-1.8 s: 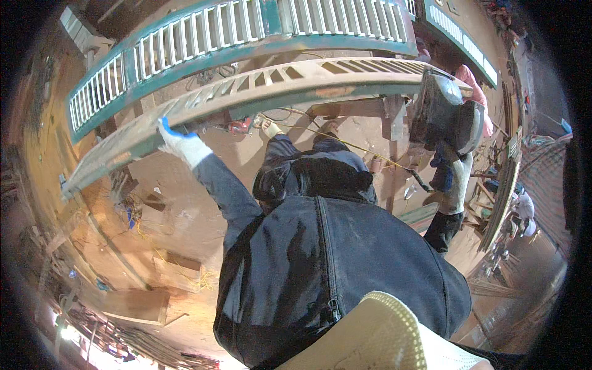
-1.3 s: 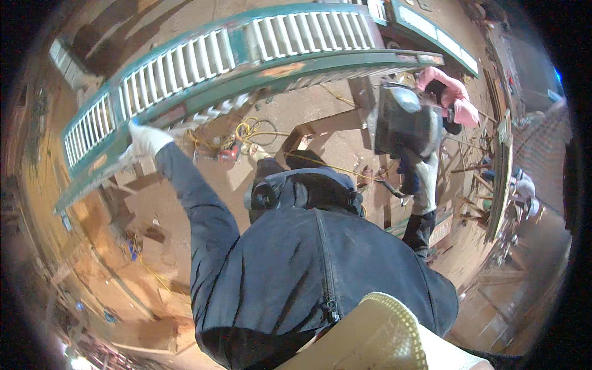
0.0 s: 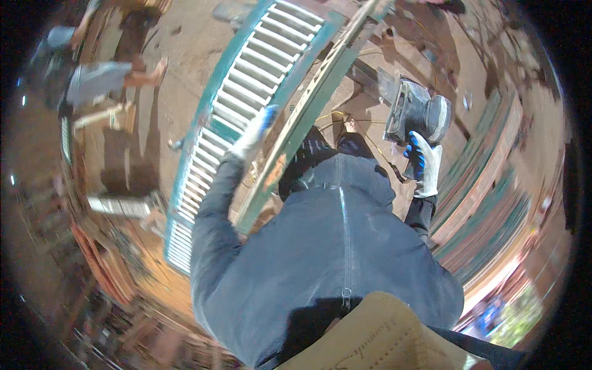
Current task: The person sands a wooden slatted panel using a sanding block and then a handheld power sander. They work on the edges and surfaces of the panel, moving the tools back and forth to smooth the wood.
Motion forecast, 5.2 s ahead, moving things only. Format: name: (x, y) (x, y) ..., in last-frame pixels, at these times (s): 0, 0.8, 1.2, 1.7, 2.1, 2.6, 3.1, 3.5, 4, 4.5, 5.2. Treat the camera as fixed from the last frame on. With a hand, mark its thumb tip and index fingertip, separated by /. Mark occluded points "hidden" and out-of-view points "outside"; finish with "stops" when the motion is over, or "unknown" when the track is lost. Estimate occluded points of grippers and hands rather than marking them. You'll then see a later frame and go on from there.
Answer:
long slatted wooden shutter with green edges: (291, 139) (324, 129) (343, 134) (318, 137) (323, 142) (307, 151) (306, 154) (307, 151) (309, 151) (328, 143) (331, 125)
gray handheld power sander: (416, 117) (441, 171) (461, 152) (456, 107) (437, 58) (426, 11) (386, 37) (373, 71) outside (440, 71) (446, 50)
left hand: (269, 111)/(277, 107) (314, 101)/(319, 110) (332, 113)/(325, 110) (316, 165)/(304, 132) (323, 168)/(310, 135) (296, 187)/(274, 170) (295, 189)/(274, 171) (294, 193)/(273, 176) (297, 190)/(277, 174) (321, 180)/(320, 135) (328, 174)/(326, 127)
right hand: (414, 134)/(414, 135) (437, 185)/(433, 187) (456, 169)/(453, 169) (454, 132)/(456, 127) (448, 94)/(449, 61) (448, 15)/outside (417, 63)/(401, 37) (409, 91)/(386, 57) (448, 5)/(445, 5) (451, 97)/(449, 85) (451, 55)/(446, 54)

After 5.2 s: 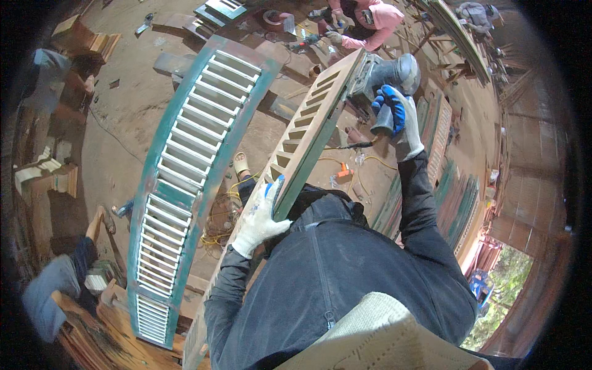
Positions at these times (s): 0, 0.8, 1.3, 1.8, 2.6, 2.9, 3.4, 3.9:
gray handheld power sander: (384, 83) (384, 69) (379, 65) (385, 47) (379, 77) (382, 72) (379, 80) (384, 50)
right hand: (388, 87)/(384, 87) (379, 64)/(373, 70) (379, 64)/(375, 71) (380, 49)/(376, 52) (375, 74)/(371, 82) (384, 72)/(378, 74) (379, 77)/(374, 81) (379, 58)/(377, 57)

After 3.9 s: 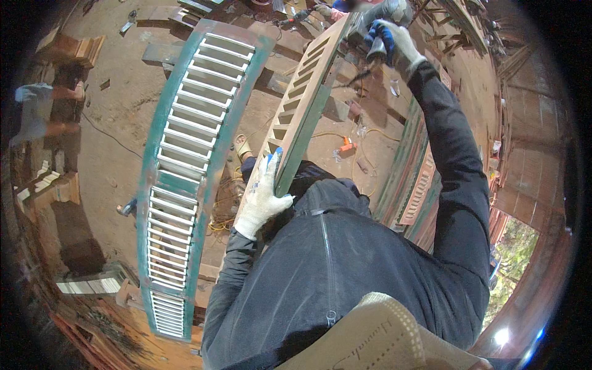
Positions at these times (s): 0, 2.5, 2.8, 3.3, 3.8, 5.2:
long slatted wooden shutter with green edges: (282, 150) (275, 159) (277, 159) (279, 161) (278, 160) (268, 128)
gray handheld power sander: (381, 20) (347, 78) (383, 37) (381, 40) (386, 19) outside
left hand: (291, 198)/(278, 151) (279, 202)/(260, 157) (282, 198)/(265, 154) (284, 194)/(266, 152) (282, 189)/(264, 148) (320, 53)/(325, 33)
right hand: (377, 28)/(374, 27) (377, 100)/(366, 70) (400, 54)/(395, 48) (404, 53)/(401, 50) (396, 27)/(397, 32) (301, 13)/(305, 7)

